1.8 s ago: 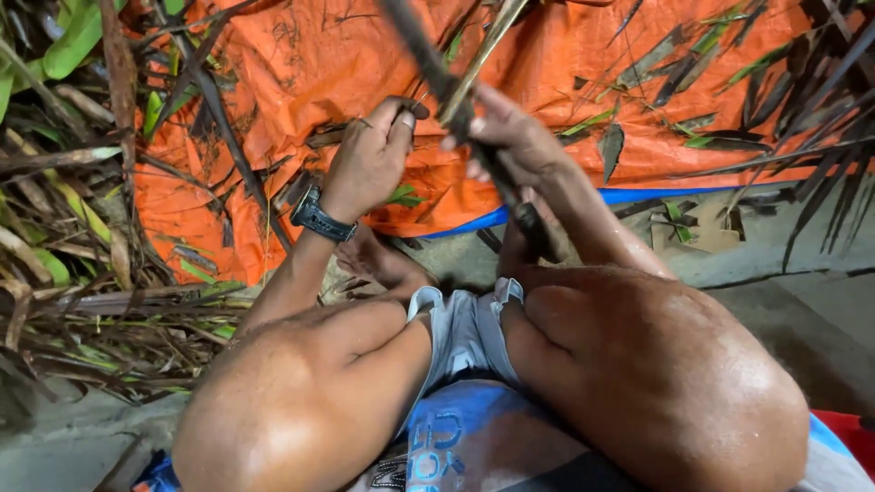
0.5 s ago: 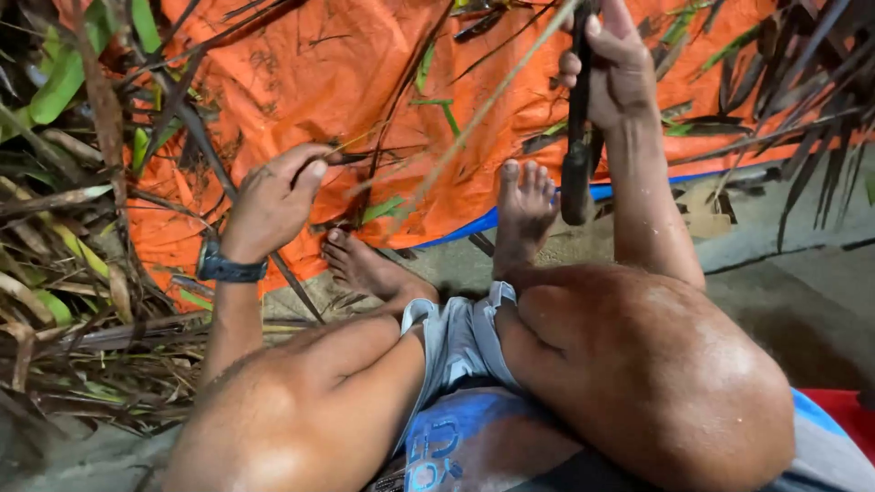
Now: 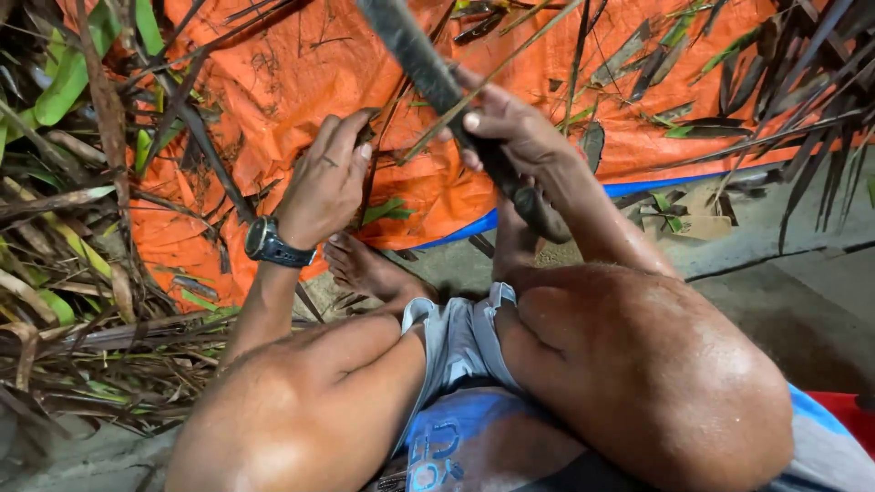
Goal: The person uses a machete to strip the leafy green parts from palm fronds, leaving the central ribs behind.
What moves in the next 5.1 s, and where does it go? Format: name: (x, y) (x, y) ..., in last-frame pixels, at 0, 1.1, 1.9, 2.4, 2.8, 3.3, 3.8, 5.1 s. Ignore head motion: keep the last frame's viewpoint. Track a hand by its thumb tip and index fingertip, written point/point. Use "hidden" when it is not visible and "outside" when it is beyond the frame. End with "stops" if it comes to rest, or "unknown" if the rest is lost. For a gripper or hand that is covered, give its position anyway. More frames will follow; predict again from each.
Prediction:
machete: (448, 98) (637, 83) (662, 66) (466, 85) (580, 157) (384, 149) (436, 105) (556, 75)
thin palm frond with pale rib: (485, 79) (512, 47) (462, 50) (296, 115) (280, 119) (387, 102) (444, 102) (450, 97)
left hand: (362, 146)/(368, 113) (192, 199)/(197, 194) (275, 153)/(286, 152) (280, 155)/(284, 159) (266, 156)/(272, 154) (336, 173)/(349, 172) (358, 182)/(364, 179) (335, 197)/(339, 204)
right hand: (465, 125)/(443, 66) outside outside (507, 131)/(493, 83) (576, 164)/(550, 123) (425, 183)/(402, 130) (464, 141)/(454, 85) (550, 65)/outside

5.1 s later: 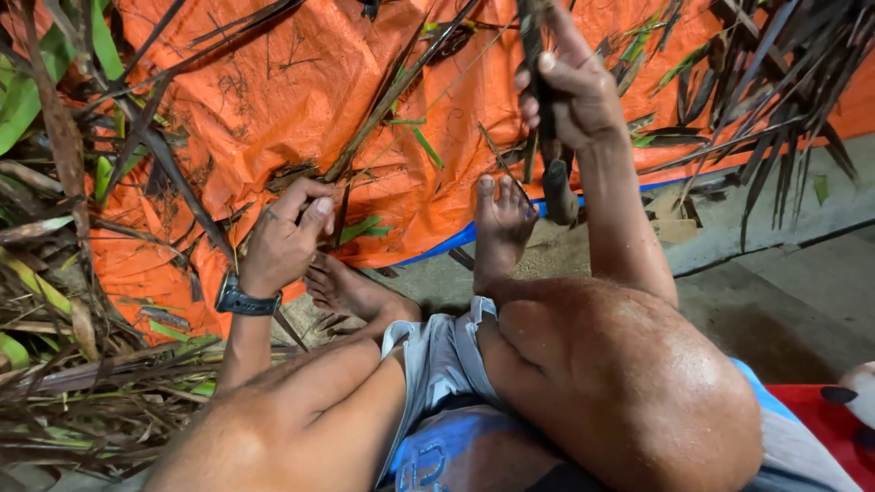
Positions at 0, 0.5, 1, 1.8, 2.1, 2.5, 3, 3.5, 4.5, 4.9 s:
machete: (539, 75) (588, 66) (373, 172) (528, 76) (439, 101) (521, 79) (506, 80) (556, 66) (420, 150) (411, 146)
thin palm frond with pale rib: (437, 98) (432, 111) (394, 164) (422, 133) (417, 128) (422, 134) (416, 134) (413, 137) hidden hidden
left hand: (328, 200)/(331, 209) (302, 222)/(311, 232) (339, 214)/(353, 218) (310, 247)/(315, 263) (312, 236)/(324, 243) (300, 252)/(313, 259) (296, 254)/(308, 260) (274, 269)/(288, 276) (382, 211)/(388, 187) (366, 198)/(370, 206)
right hand: (533, 65)/outside (590, 17)/outside (415, 191)/(387, 152) (526, 82)/(520, 11) (476, 141)/(450, 84) (519, 82)/(521, 17) (512, 91)/(497, 31) (555, 47)/outside (433, 167)/(414, 125) (429, 172)/(413, 127)

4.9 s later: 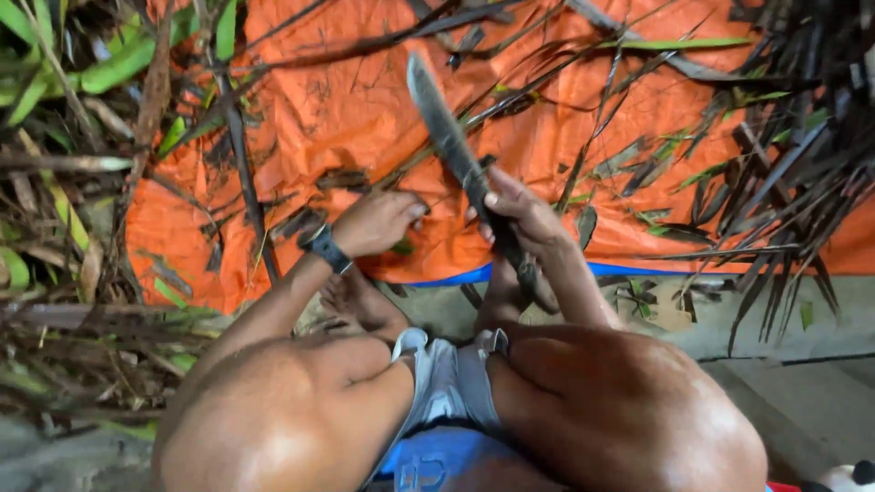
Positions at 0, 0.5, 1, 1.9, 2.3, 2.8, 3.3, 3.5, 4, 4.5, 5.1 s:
machete: (473, 178) (437, 195) (476, 164) (431, 201) (508, 173) (495, 161) (552, 140) (479, 179) (501, 164) (489, 186) (473, 167)
left hand: (425, 209)/(423, 219) (425, 200)/(427, 203) (411, 197)/(410, 212) (421, 222)/(422, 223) (414, 214)/(416, 223) (415, 224)/(411, 229) (400, 242)/(406, 247) (400, 229)/(405, 233) (266, 251)/(262, 250) (281, 239)/(264, 228) (397, 119)/(392, 101)
right hand: (484, 203)/(477, 163) (461, 220)/(449, 177) (490, 191)/(485, 151) (459, 223)/(446, 189) (499, 178)/(494, 148) (496, 193)/(491, 149) (536, 163)/(538, 132) (485, 206)/(486, 186) (503, 170)/(498, 167) (504, 166)/(511, 197) outside

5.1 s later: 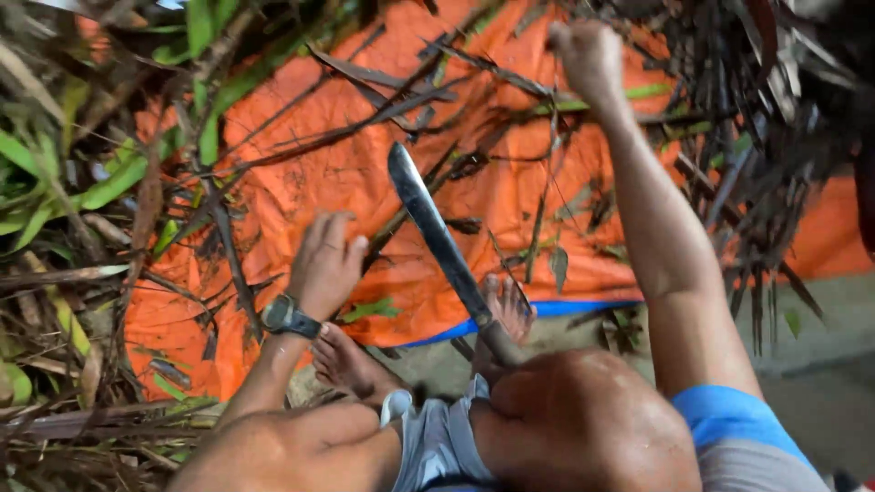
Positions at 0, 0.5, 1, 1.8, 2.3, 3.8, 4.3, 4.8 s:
machete: (448, 257) (448, 257) (448, 257) (454, 232) (489, 223) (416, 235) (473, 195) (475, 201)
long dark brown palm frond: hidden outside (387, 107) (441, 104) (389, 64) (560, 115) (550, 121) (490, 157)
left hand: (361, 237)/(355, 220) (364, 237)/(366, 232) (406, 237)/(403, 238) (375, 208)/(385, 209) (358, 212)/(374, 217) (384, 238)/(382, 222) (383, 228)/(387, 231) (401, 237)/(408, 241)
right hand: (553, 31)/(550, 47) (539, 4)/(540, 9) (416, 225)/(420, 236) (450, 239)/(449, 246) (489, 228)/(487, 232) (417, 234)/(402, 208) (471, 190)/(467, 171) (470, 183)/(460, 178)

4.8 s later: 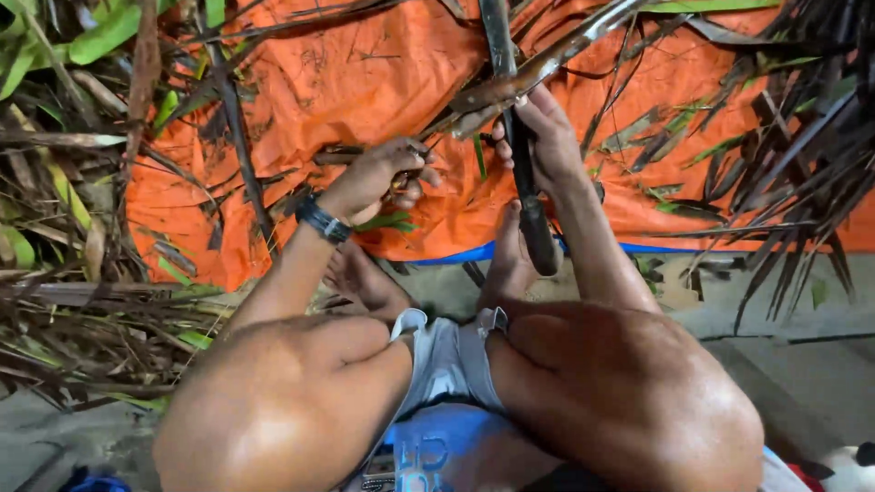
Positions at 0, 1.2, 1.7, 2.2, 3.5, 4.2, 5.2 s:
machete: (514, 123) (567, 133) (433, 165) (517, 132) (567, 109) (563, 88) (610, 92)
long dark brown palm frond: (547, 66) (532, 94) (492, 92) (501, 102) (561, 79) (560, 83) (545, 116)
left hand: (421, 155)/(429, 161) (425, 163)/(418, 165) (404, 162)/(409, 168) (424, 155)/(423, 156) (381, 158)/(410, 139) (397, 156)/(401, 142) (293, 163)/(311, 156)
right hand: (515, 98)/(503, 89) (568, 89)/(561, 64) (457, 188)/(440, 144) (513, 133)/(498, 105) (556, 103)/(557, 73) (554, 111)/(582, 60) (595, 98)/(625, 37)

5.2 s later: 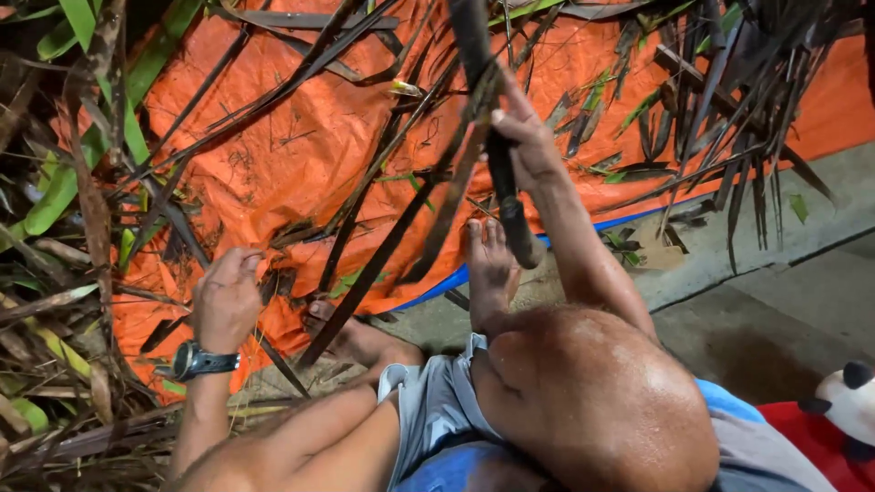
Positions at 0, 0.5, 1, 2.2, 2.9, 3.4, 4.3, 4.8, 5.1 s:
machete: (492, 116) (520, 98) (591, 55) (325, 229) (362, 177) (329, 222) (387, 168) (426, 152) (467, 144)
long dark brown palm frond: (451, 150) (446, 201) (428, 202) (328, 141) (345, 164) (347, 180) (362, 177) stops
left hand: (243, 268)/(258, 255) (169, 304)/(182, 297) (134, 364)/(149, 362) (280, 233)/(280, 226) (288, 240)/(298, 237) (301, 246)/(310, 241) (281, 267)/(291, 259) (266, 282)/(275, 273) (252, 292)/(262, 284)
right hand: (485, 123)/(494, 60) (520, 69)/(539, 3) (590, 6)/outside (352, 247)/(327, 206) (372, 195)/(357, 146) (358, 243)/(335, 199) (408, 196)/(392, 132) (430, 170)/(416, 100) (461, 135)/(453, 83)

